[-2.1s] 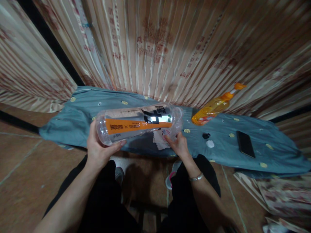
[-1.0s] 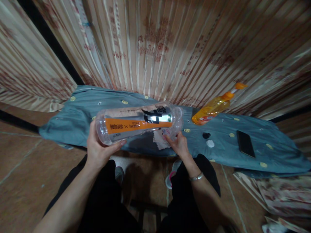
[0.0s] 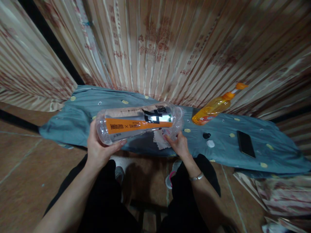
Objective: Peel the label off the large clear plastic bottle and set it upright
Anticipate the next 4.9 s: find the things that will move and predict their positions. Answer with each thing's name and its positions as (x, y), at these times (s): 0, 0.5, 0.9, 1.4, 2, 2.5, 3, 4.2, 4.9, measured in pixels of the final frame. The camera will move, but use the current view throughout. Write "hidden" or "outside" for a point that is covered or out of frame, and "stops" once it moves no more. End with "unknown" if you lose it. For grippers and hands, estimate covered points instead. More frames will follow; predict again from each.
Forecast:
large clear bottle with orange label: (134, 122) (134, 122) (134, 122) (134, 123) (134, 122) (135, 122) (135, 122) (141, 122) (142, 122)

